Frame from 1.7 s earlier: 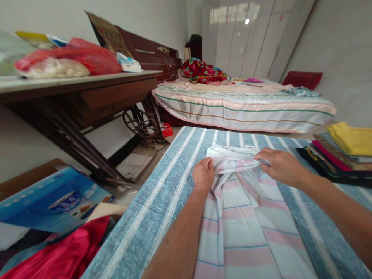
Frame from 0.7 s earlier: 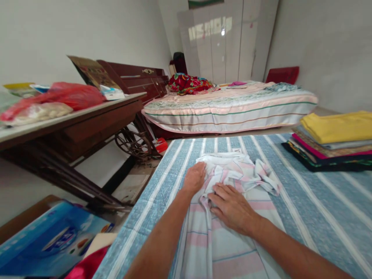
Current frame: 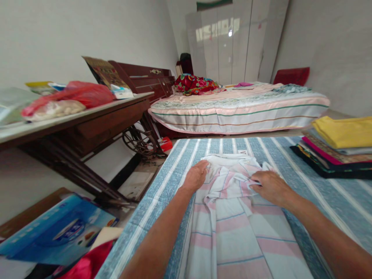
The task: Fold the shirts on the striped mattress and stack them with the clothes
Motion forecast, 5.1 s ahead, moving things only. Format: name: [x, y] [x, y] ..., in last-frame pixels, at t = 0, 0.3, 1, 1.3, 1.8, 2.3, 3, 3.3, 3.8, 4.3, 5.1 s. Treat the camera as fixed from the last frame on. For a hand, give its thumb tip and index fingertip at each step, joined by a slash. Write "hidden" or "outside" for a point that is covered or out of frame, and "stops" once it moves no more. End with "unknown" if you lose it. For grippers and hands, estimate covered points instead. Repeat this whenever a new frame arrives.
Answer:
white shirt with pink stripes: [235, 221] [238, 221] [239, 219] [239, 218] [238, 218] [238, 218] [238, 225] [240, 232] [237, 241] [238, 259] [244, 275]
left hand: [204, 170]/[209, 164] [209, 172]/[211, 165] [213, 174]/[211, 165] [215, 174]/[213, 164] [208, 170]/[211, 163] [212, 171]/[213, 164] [224, 177]/[218, 166] [219, 181]/[214, 171] [218, 190]/[215, 178] [220, 191]/[216, 179] [215, 211]/[213, 198]
right hand: [253, 184]/[256, 189] [271, 180]/[274, 186] [291, 189]/[293, 189] [255, 181]/[256, 177] [248, 180]/[249, 186] [250, 182]/[252, 188] [250, 184]/[252, 189] [252, 182]/[253, 183] [230, 209]/[226, 213] [224, 232]/[219, 231] [224, 239]/[224, 243]

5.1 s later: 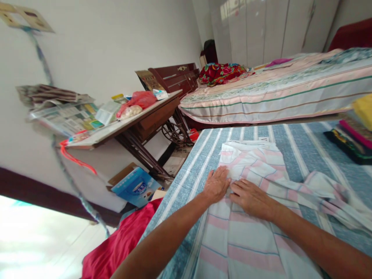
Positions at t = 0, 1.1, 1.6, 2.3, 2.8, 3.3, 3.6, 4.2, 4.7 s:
white shirt with pink stripes: [247, 219] [249, 219] [247, 214] [249, 215] [251, 219] [248, 217] [248, 220] [249, 230] [253, 242]
left hand: [229, 179]/[229, 172] [229, 208]/[225, 191] [228, 209]/[225, 192] [234, 235]/[227, 204] [239, 253]/[231, 217] [241, 268]/[230, 229] [242, 278]/[234, 238] outside/[238, 247] outside/[240, 247]
right hand: [233, 196]/[233, 199] [238, 196]/[234, 200] [237, 196]/[235, 199] [236, 196]/[235, 198] [237, 196]/[236, 199] [237, 194]/[236, 197] [239, 196]/[236, 198] outside outside

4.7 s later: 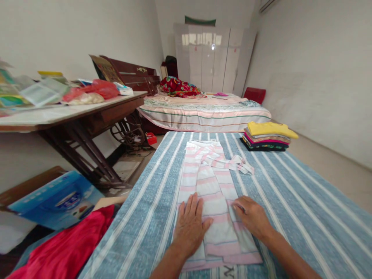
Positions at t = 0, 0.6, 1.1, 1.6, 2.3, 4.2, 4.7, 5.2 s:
white shirt with pink stripes: [209, 192] [209, 192] [208, 193] [206, 183] [204, 173] [204, 178] stops
left hand: [209, 219]/[202, 201] [207, 220]/[201, 202] [213, 238]/[208, 216] [194, 164]/[197, 163] [196, 147]/[198, 147] [197, 148]/[197, 148] [200, 150]/[198, 151] [202, 150]/[199, 150]
right hand: [238, 205]/[234, 208] [233, 225]/[227, 216] [237, 221]/[232, 212] [244, 169]/[246, 164] [238, 170]/[237, 166] unknown

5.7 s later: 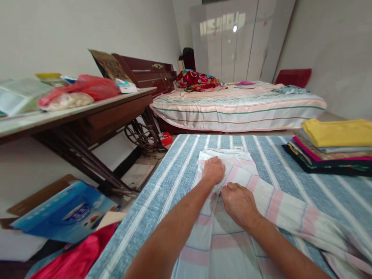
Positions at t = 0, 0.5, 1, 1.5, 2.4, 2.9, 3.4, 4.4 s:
white shirt with pink stripes: [229, 223] [230, 223] [228, 222] [232, 218] [233, 218] [233, 217] [242, 233] [242, 278]
left hand: [223, 165]/[220, 164] [223, 165]/[221, 164] [224, 166]/[221, 164] [223, 163]/[221, 163] [225, 162]/[221, 161] [225, 162]/[222, 161] [225, 160]/[223, 162] [219, 246]/[218, 245]
right hand: [226, 192]/[225, 196] [220, 190]/[221, 196] [221, 204]/[217, 203] [256, 205]/[250, 200] [351, 246]/[352, 256] unknown

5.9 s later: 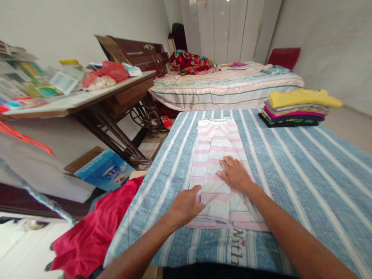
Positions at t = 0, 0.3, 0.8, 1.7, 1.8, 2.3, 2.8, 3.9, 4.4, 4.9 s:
left hand: [200, 205]/[201, 189] [204, 203]/[204, 190] [204, 209]/[208, 199] [211, 186]/[216, 180] [211, 186]/[216, 180] [210, 185]/[215, 178] [209, 184]/[214, 178] [216, 155]/[215, 150] [221, 151]/[219, 144] [225, 147]/[222, 140]

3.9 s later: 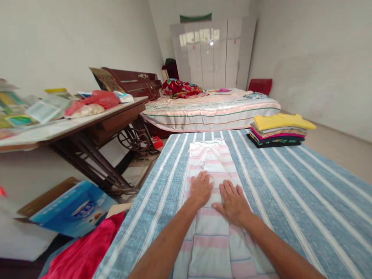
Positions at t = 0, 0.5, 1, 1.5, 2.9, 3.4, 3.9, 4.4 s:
left hand: [211, 183]/[210, 176] [216, 177]/[214, 170] [221, 173]/[217, 164] [223, 172]/[220, 164] [224, 166]/[219, 159] [224, 166]/[218, 158] [222, 171]/[219, 163] [218, 186]/[212, 175]

